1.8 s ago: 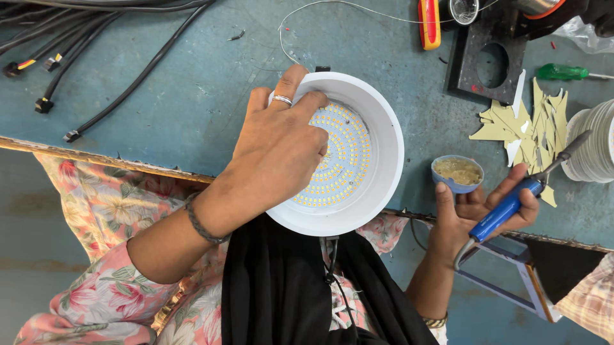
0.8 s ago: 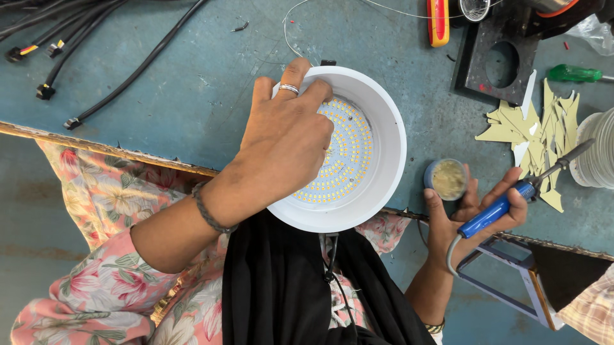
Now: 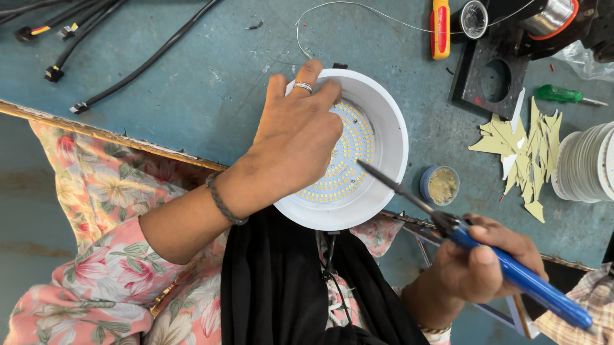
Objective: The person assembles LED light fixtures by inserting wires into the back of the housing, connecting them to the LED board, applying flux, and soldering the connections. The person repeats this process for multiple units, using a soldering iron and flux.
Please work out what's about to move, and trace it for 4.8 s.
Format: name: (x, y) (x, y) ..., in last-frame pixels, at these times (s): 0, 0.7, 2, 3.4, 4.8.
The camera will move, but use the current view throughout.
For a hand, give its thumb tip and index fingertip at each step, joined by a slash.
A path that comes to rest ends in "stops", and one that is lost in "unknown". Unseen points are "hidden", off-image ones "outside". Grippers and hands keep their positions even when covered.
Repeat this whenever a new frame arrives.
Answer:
blue soldering iron: (470, 239) (450, 210) (472, 207) (516, 181) (500, 204)
thin silver solder wire: (359, 5) (359, 5) (359, 5) (359, 5) (425, 73)
left hand: (313, 139)/(317, 136) (317, 140)/(322, 138) (312, 139)/(314, 136) (310, 85)/(320, 61) (387, 139)/(379, 130)
right hand: (486, 243)/(520, 246) (447, 207)/(489, 202) (491, 206)/(534, 202) (549, 189)/(532, 183) (540, 214)/(517, 203)

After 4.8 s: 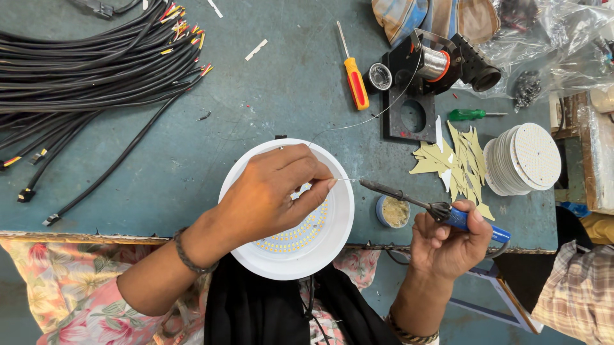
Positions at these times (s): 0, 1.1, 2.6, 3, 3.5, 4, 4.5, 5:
white round LED housing: (287, 209) (287, 209) (293, 203) (293, 203) (294, 202) (293, 203) (287, 205) (252, 64)
blue soldering iron: (446, 214) (440, 241) (388, 241) (386, 240) (397, 233) (417, 236) (465, 241) (555, 275)
thin silver solder wire: (347, 127) (284, 84) stops
left hand: (329, 185)/(320, 180) (277, 177)/(288, 143) (279, 190)/(293, 164) (279, 188)/(295, 165) (280, 186)/(296, 163) (280, 187)/(297, 165) (258, 164)/(254, 140) (192, 91)/(196, 51)
right hand: (479, 216)/(457, 211) (481, 244)/(463, 238) (400, 241)/(428, 224) (396, 239)/(423, 220) (409, 232)/(438, 215) (445, 235)/(465, 227) (503, 252)/(492, 241) (528, 314)/(540, 294)

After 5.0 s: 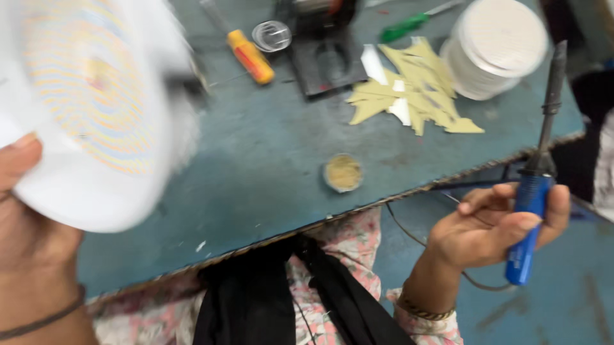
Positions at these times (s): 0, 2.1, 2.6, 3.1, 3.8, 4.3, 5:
white round LED housing: (91, 96) outside stops
white round LED housing: hidden hidden outside outside (146, 220) outside (103, 237)
blue soldering iron: (538, 172) hidden hidden (472, 39) outside hidden hidden
yellow and red screwdriver: (245, 50) (245, 50) (245, 50) (245, 50) (245, 50) (235, 94) (217, 177)

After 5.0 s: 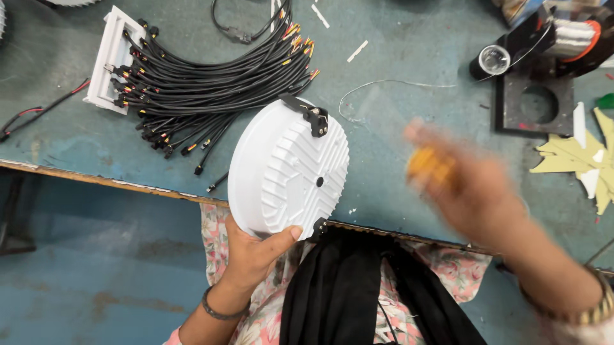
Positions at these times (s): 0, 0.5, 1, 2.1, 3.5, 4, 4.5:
white round LED housing: (289, 170) (295, 175) (308, 184) (303, 182) (95, 181) (198, 159) (271, 165)
yellow and red screwdriver: (430, 167) (394, 221) (366, 218) (391, 210) (467, 75) stops
black cable with connector: (221, 179) (221, 179) (221, 179) (221, 179) (318, 144) (375, 152) (370, 169)
left hand: (296, 229)/(289, 198) (306, 244)/(296, 210) (313, 258)/(309, 232) (312, 245)/(302, 235) (157, 223)/(85, 221) (231, 218)/(188, 183) (280, 220)/(269, 208)
right hand: (416, 175)/(409, 133) (409, 249)/(371, 210) (373, 233)/(349, 195) (380, 222)/(352, 194) (343, 167)/(329, 156) (342, 171)/(340, 154) (363, 172)/(358, 162)

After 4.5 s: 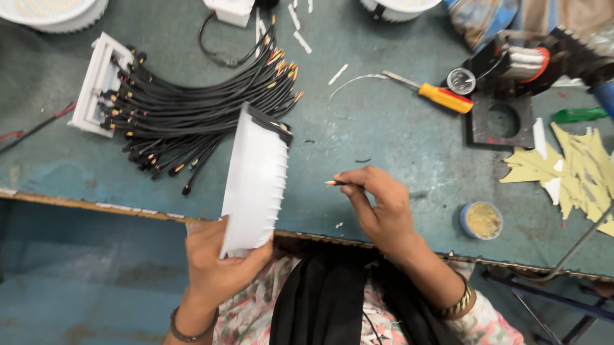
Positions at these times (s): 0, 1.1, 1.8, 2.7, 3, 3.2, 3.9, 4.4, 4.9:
white round LED housing: (255, 182) (301, 183) (304, 181) (306, 182) (312, 184) (313, 184) (317, 174) (353, 175) (356, 179)
black cable with connector: (349, 183) (403, 208) (379, 210) (394, 214) (390, 203) (390, 200) (419, 217) (455, 246) (446, 245)
left hand: (266, 236)/(254, 225) (303, 233)/(299, 201) (313, 233)/(309, 207) (316, 238)/(311, 214) (320, 242)/(314, 218) (323, 243)/(315, 220) (323, 228)/(314, 194) (359, 236)/(351, 206) (355, 238)/(351, 211)
right hand: (345, 186)/(340, 177) (369, 193)/(367, 188) (349, 198)/(355, 196) (352, 205)/(353, 199) (356, 204)/(354, 198) (356, 199)/(356, 194) (358, 196)/(362, 190) (397, 200)/(405, 199) (393, 205)/(397, 202)

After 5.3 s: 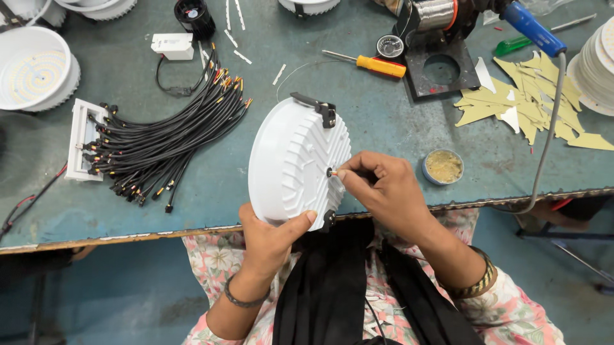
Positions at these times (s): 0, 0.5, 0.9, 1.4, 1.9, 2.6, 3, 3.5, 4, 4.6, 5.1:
white round LED housing: (299, 163) (297, 165) (299, 168) (307, 169) (308, 169) (311, 170) (313, 171) (302, 171) (304, 171) (295, 170) (276, 162)
black cable with connector: (366, 174) (365, 176) (391, 180) (364, 182) (372, 195) (351, 185) (352, 181) (360, 181) (398, 186) (382, 191) (382, 193)
left hand: (310, 213)/(303, 192) (307, 212)/(301, 189) (308, 212)/(302, 190) (321, 218)/(314, 205) (323, 219)/(317, 205) (325, 222)/(320, 210) (327, 224)/(321, 213) (317, 218)/(311, 205) (319, 219)/(313, 207) (306, 212)/(298, 187) (283, 200)/(265, 164)
right hand: (344, 174)/(343, 172) (338, 176)/(339, 166) (339, 181)/(336, 170) (342, 179)/(345, 178) (351, 193)/(346, 178) (350, 186)/(356, 185) (351, 187)/(357, 185) (342, 184)/(344, 176) (342, 177)/(344, 175) (383, 216)/(375, 168) (482, 249)/(417, 202)

